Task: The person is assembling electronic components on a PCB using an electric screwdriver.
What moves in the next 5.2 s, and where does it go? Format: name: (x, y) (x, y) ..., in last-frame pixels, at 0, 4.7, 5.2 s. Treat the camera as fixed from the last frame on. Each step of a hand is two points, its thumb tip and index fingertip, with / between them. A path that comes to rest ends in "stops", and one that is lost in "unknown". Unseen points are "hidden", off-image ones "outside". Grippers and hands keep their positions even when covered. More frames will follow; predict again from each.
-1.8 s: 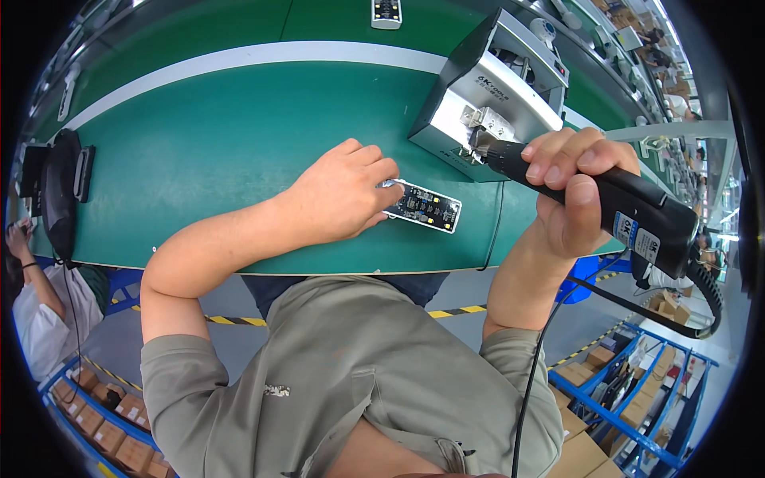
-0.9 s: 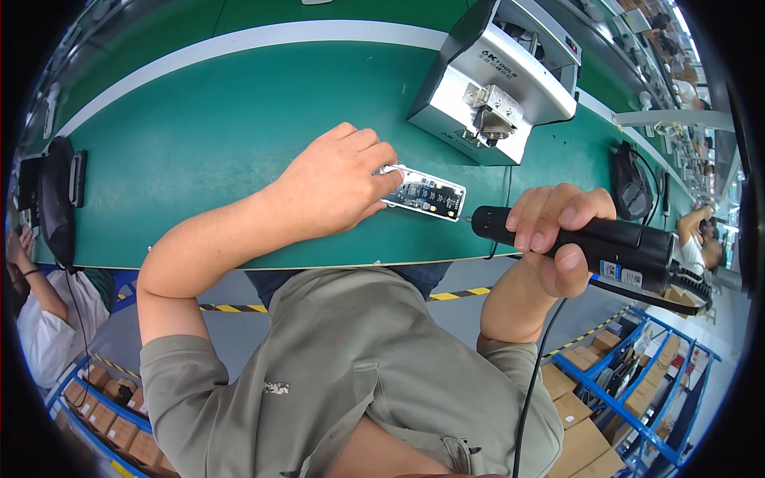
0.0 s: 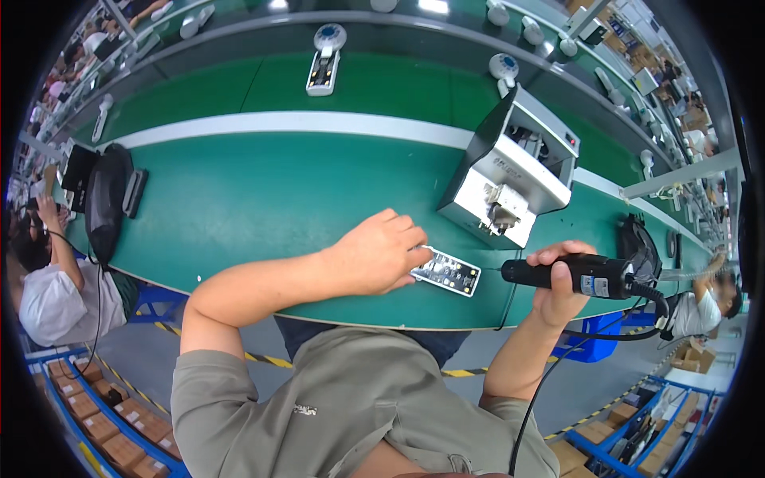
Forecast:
black electric screwdriver: (568, 274) (563, 244) (562, 245)
white handheld fan body with exposed PCB: (436, 269) (447, 255) (447, 254)
right hand: (558, 266)/(570, 244) (532, 255)/(540, 230) (532, 255)/(540, 230)

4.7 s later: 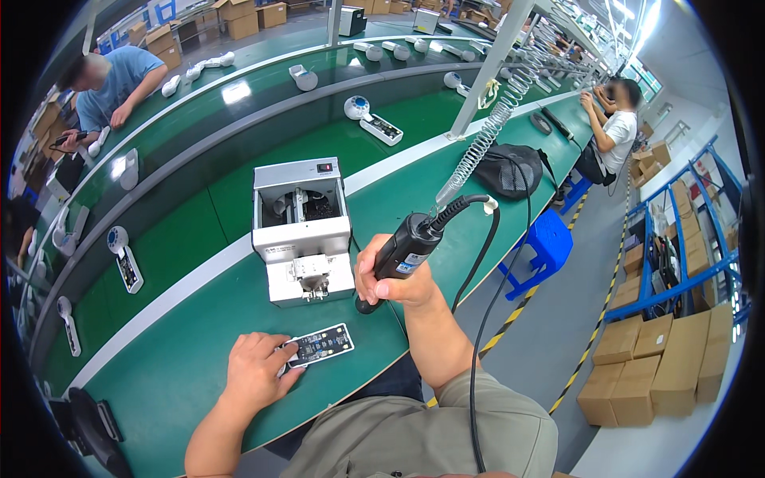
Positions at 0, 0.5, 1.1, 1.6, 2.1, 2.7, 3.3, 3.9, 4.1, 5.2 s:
black electric screwdriver: (398, 259) (398, 261) (396, 255) (395, 262) (385, 267) (375, 281) (385, 269) (394, 260) (397, 263) (386, 263)
white handheld fan body with exposed PCB: (308, 349) (309, 348) (285, 335) (201, 228) (241, 216) stops
white handheld fan body with exposed PCB: (374, 123) (374, 123) (374, 123) (374, 123) (374, 123) (290, 145) (230, 168) (324, 363) (324, 354) (306, 348)
left hand: (298, 369)/(294, 349) (297, 368)/(294, 348) (269, 354)/(258, 329) (169, 252)/(166, 227) (231, 181)/(233, 160) (248, 167)/(253, 147) (210, 186)/(206, 164) (305, 369)/(295, 339) (320, 363)/(313, 331) outside
right hand: (375, 295)/(366, 268) (375, 295)/(366, 268) (371, 291)/(362, 265) (368, 301)/(358, 271) (361, 317)/(352, 285) (358, 326)/(349, 295) (361, 314)/(353, 283) (366, 295)/(357, 267) (368, 291)/(361, 265) (360, 290)/(352, 262)

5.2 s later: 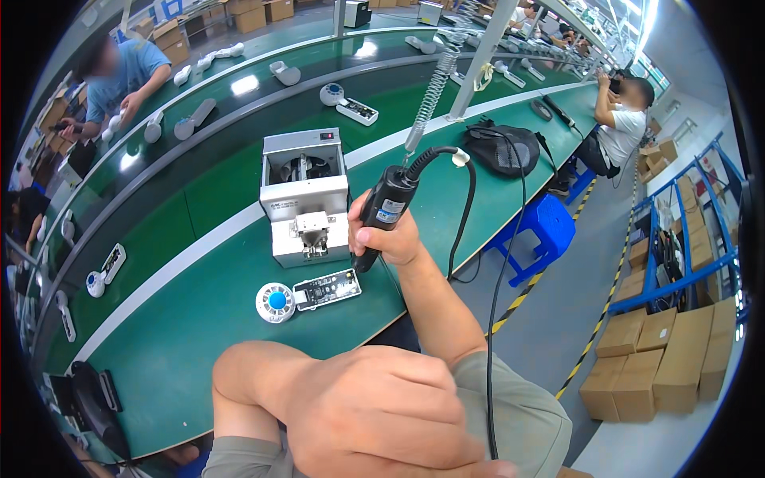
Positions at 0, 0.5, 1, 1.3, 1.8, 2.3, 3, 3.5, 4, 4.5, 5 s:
black electric screwdriver: (384, 214) (389, 215) (387, 215) (388, 213) (385, 214) (388, 212) (388, 212) (388, 212) (390, 213) (393, 215) (405, 205)
left hand: outside/(505, 474) outside/(499, 476) outside/(461, 470) outside/(491, 472) (443, 477)/(443, 471) (439, 463)/(462, 457) (462, 461)/(464, 459) (451, 459)/(486, 460) (453, 469)/(464, 461) (328, 331)/(336, 299) (298, 314)/(294, 283)

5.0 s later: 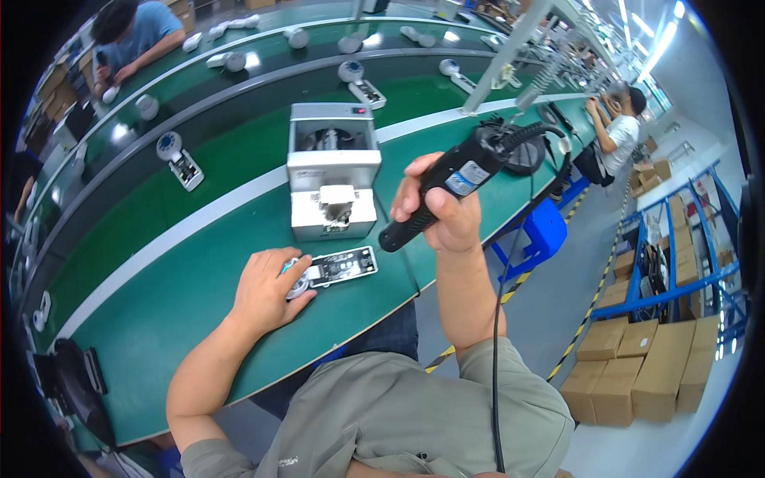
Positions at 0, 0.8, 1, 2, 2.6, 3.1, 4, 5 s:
black electric screwdriver: (448, 185) (409, 181) (412, 185) (450, 200) (433, 200) (419, 191) (386, 206) (362, 202)
right hand: (434, 195)/(412, 165) (400, 180)/(383, 166) (396, 193)/(385, 169) (434, 207)/(417, 180) (423, 203)/(408, 184) (403, 199)/(391, 186) (366, 210)/(358, 188) (334, 217)/(335, 196)

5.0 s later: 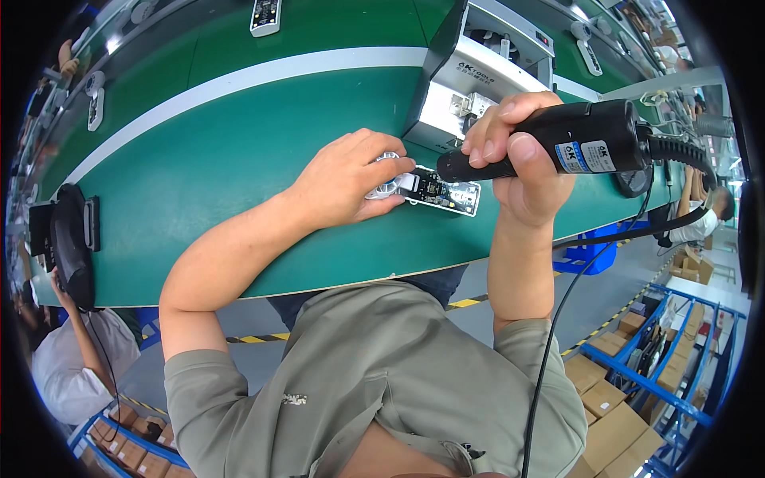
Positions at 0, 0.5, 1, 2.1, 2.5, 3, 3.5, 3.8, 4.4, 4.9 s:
black electric screwdriver: (544, 143) (527, 118) (524, 117) (576, 187) (573, 198) (569, 216) (608, 175) (591, 148) (541, 188) (535, 201)
right hand: (498, 140)/(513, 117) (486, 124)/(487, 103) (471, 137)/(475, 105) (571, 193)/(564, 156) (562, 205)/(560, 169) (553, 229)/(553, 198) (607, 163)/(617, 133) (577, 141)/(571, 104) (506, 196)/(508, 154) (477, 214)/(483, 175)

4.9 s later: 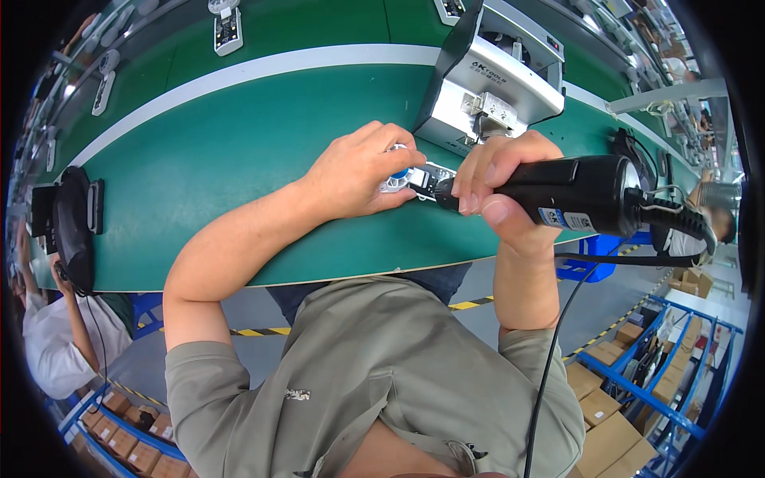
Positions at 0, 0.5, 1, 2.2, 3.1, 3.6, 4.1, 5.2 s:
black electric screwdriver: (547, 195) (580, 187) (580, 185) (579, 189) (623, 205) (615, 194) (623, 187) (601, 184)
white handheld fan body with exposed PCB: (426, 179) (450, 202) (339, 51) (130, 72) stops
white handheld fan body with exposed PCB: (448, 7) (448, 7) (448, 7) (366, 14) (435, 198) (437, 196) (439, 193) (445, 188)
left hand: (403, 186)/(417, 160) (424, 199)/(445, 171) (316, 79)/(330, 47) (351, 29)/(349, 24) (404, 204)/(411, 184) unknown
right hand: (490, 207)/(497, 168) (571, 173)/(575, 153) (562, 173)/(567, 154) (558, 178)/(565, 158) (633, 205)/(635, 158) (634, 205)/(631, 143) (643, 193)/(634, 153) (594, 182)/(591, 143)

